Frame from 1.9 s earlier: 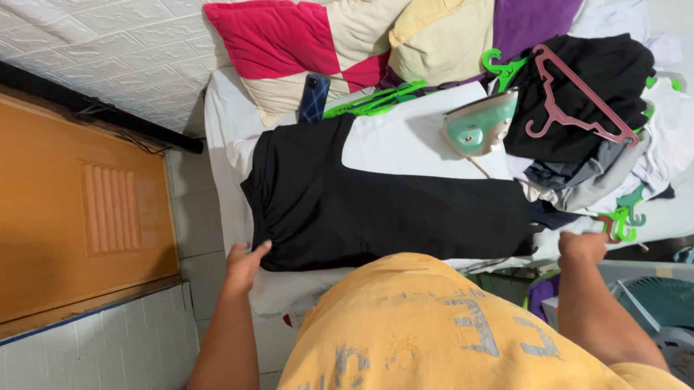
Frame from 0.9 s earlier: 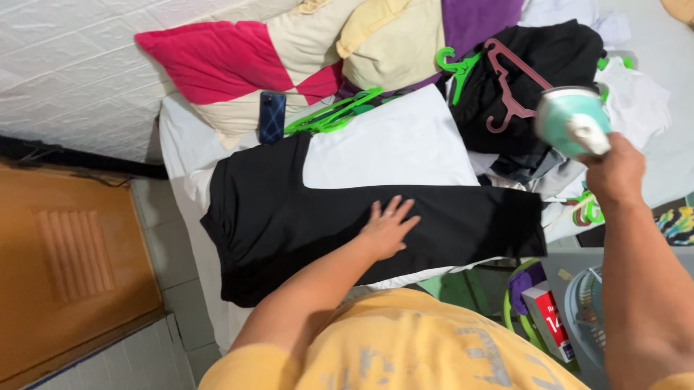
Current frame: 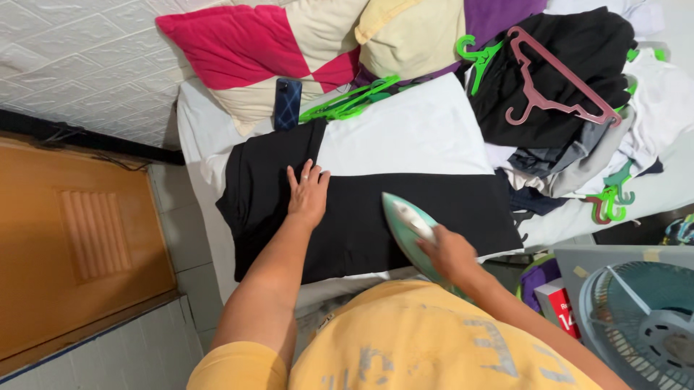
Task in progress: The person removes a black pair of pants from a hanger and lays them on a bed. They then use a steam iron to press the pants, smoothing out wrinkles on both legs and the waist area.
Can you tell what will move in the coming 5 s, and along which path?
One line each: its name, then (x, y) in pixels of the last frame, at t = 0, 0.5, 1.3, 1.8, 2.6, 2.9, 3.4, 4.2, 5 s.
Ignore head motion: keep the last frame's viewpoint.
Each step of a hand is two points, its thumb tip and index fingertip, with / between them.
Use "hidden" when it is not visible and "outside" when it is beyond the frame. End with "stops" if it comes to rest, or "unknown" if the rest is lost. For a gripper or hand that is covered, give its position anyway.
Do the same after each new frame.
black pants: (352, 217) (329, 209) (326, 242) (332, 246) (340, 205) (339, 209) (343, 204) (343, 205) (336, 207)
teal and white steam iron: (418, 233) (383, 236) (353, 214) (324, 215) (375, 240) (351, 257) (377, 240) (425, 187) (427, 174)
left hand: (322, 189)/(328, 169) (295, 190)/(281, 160) (245, 217)/(224, 216) (253, 234)/(243, 231) (259, 248)/(246, 239) (254, 254)/(255, 248) (258, 242)/(255, 237) (228, 212)/(212, 216) (288, 211)/(273, 195)
right hand: (420, 240)/(435, 238) (377, 233)/(396, 231) (339, 225)/(356, 206) (304, 227)/(319, 207) (362, 255)/(382, 235) (342, 276)/(360, 258) (370, 255)/(392, 246) (428, 190)/(445, 184) (426, 174)/(443, 175)

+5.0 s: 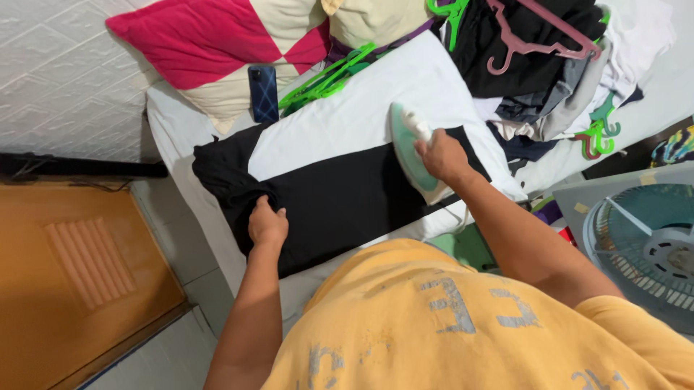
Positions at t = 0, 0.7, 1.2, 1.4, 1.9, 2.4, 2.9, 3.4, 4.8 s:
black pants: (331, 200) (328, 199) (338, 208) (322, 212) (309, 207) (322, 209) (340, 219) (326, 229) (252, 311)
teal and white steam iron: (418, 152) (383, 180) (455, 156) (430, 169) (353, 235) (516, 161) (473, 60) (450, 91) (452, 83)
left hand: (283, 212)/(265, 199) (282, 211)/(266, 200) (280, 223)/(262, 208) (253, 236)/(235, 232) (198, 262)/(183, 262) (192, 258)/(196, 248) (200, 271)/(203, 245) (207, 273)/(206, 261) (0, 364)/outside
right hand: (416, 151)/(434, 149) (387, 180)/(401, 177) (456, 153)/(477, 155) (437, 172)/(446, 156) (360, 240)/(361, 220) (516, 153)/(542, 139) (463, 97)/(466, 73) (449, 123)/(458, 116) (543, 238)/(514, 212)

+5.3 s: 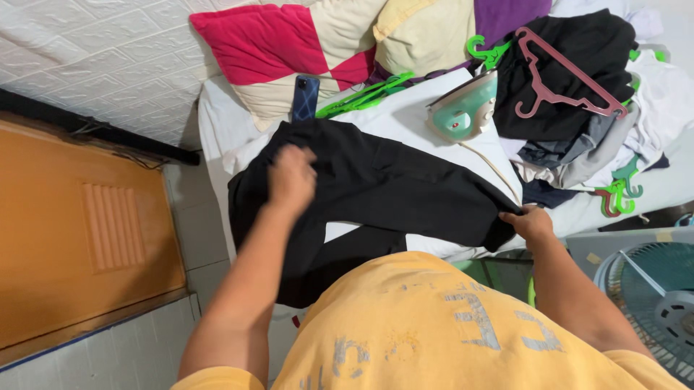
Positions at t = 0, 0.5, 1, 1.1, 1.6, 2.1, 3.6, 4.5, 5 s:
black pants: (352, 190) (363, 195) (347, 176) (344, 173) (342, 199) (335, 208) (331, 218) (344, 230) (352, 201)
teal and white steam iron: (464, 108) (464, 108) (464, 108) (461, 113) (461, 186) (369, 174) (311, 175) (318, 182) (422, 227)
left hand: (308, 169)/(309, 159) (321, 228)/(342, 206) (366, 222)/(373, 195) (365, 222)/(374, 194) (302, 154)/(281, 144) (295, 146)/(289, 146) (272, 148)/(274, 160) (280, 156)/(276, 159) (327, 208)/(320, 204)
right hand: (501, 217)/(514, 215) (556, 233)/(571, 227) (465, 165)/(493, 138) (451, 146)/(470, 123) (469, 190)/(494, 186) (371, 181)/(387, 177) (312, 185)/(326, 176) (319, 192)/(332, 180) (436, 242)/(449, 232)

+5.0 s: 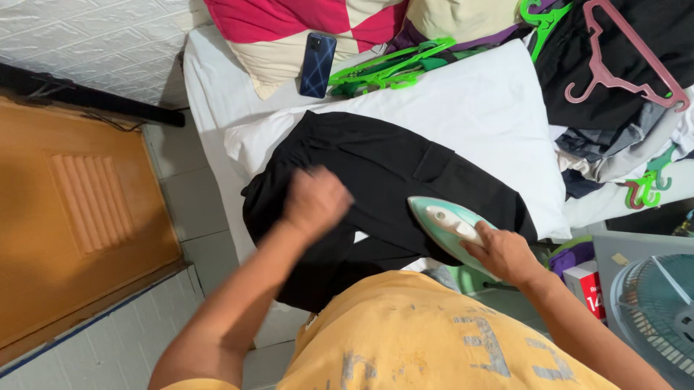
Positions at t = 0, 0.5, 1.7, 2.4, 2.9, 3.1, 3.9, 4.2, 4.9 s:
black pants: (374, 195) (354, 211) (392, 181) (339, 193) (339, 192) (341, 188) (379, 213) (349, 181) (388, 167)
teal and white steam iron: (453, 230) (401, 212) (348, 192) (430, 218) (417, 189) (453, 222) (510, 222) (593, 271) (559, 235)
left hand: (345, 202)/(336, 197) (323, 236)/(328, 234) (302, 149)/(279, 142) (221, 153)/(195, 139) (301, 210)/(301, 195) (270, 204)/(275, 199) (398, 170)/(404, 156) (473, 205)/(490, 186) (424, 142)/(404, 127)
right hand: (466, 245)/(480, 233) (406, 222)/(416, 207) (350, 201)/(363, 188) (432, 223)/(450, 221) (419, 188)/(439, 187) (457, 229)/(472, 218) (515, 220)/(528, 220) (605, 272)/(608, 291) (565, 240)/(568, 257)

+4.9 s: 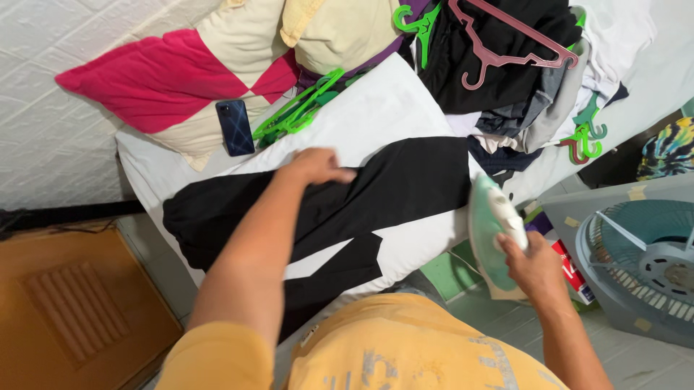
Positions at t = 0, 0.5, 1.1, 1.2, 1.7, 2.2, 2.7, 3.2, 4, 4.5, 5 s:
black pants: (325, 211) (309, 218) (309, 224) (308, 221) (310, 227) (290, 215) (303, 226) (307, 219) (322, 218) (397, 274) (390, 268)
teal and white steam iron: (497, 233) (439, 191) (421, 220) (401, 196) (430, 202) (337, 229) (497, 186) (517, 209) (494, 212) (454, 191) (453, 205)
left hand: (349, 180)/(331, 168) (273, 181)/(257, 166) (302, 264)/(308, 259) (301, 264)/(306, 252) (264, 195)/(261, 180) (218, 214)/(192, 201) (218, 293)/(233, 293) (214, 245)/(207, 235) (378, 247)/(377, 238) (404, 273)/(386, 262) (400, 259)/(379, 246)
right hand: (500, 238)/(513, 251) (443, 188)/(464, 196) (419, 221)/(441, 217) (401, 195)/(424, 194) (428, 203)/(446, 186) (338, 240)/(346, 222) (501, 178)/(521, 188) (523, 203)/(536, 225) (508, 225)/(491, 207) (462, 254)/(460, 202) (456, 252)/(483, 249)

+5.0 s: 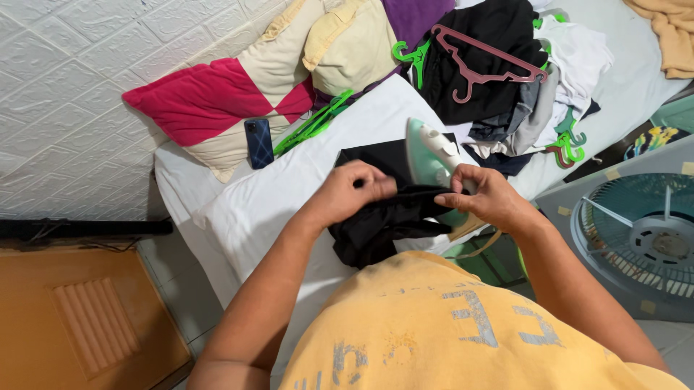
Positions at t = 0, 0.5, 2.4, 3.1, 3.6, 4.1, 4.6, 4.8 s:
black pants: (385, 214) (386, 199) hidden (352, 163) (332, 191) (323, 197) (351, 217) (350, 220)
teal and white steam iron: (434, 163) (448, 168) (540, 227) (518, 196) (496, 133) (461, 126) (529, 143) (522, 154)
left hand: (392, 196)/(375, 192) (349, 169)/(331, 154) unknown
right hand: (440, 202)/(462, 197) (436, 206)/(464, 204) (533, 219)/(542, 235) (511, 186)/(515, 192) (473, 149)/(466, 144) (443, 149)/(437, 142) (518, 159)/(509, 153) (514, 161)/(512, 137)

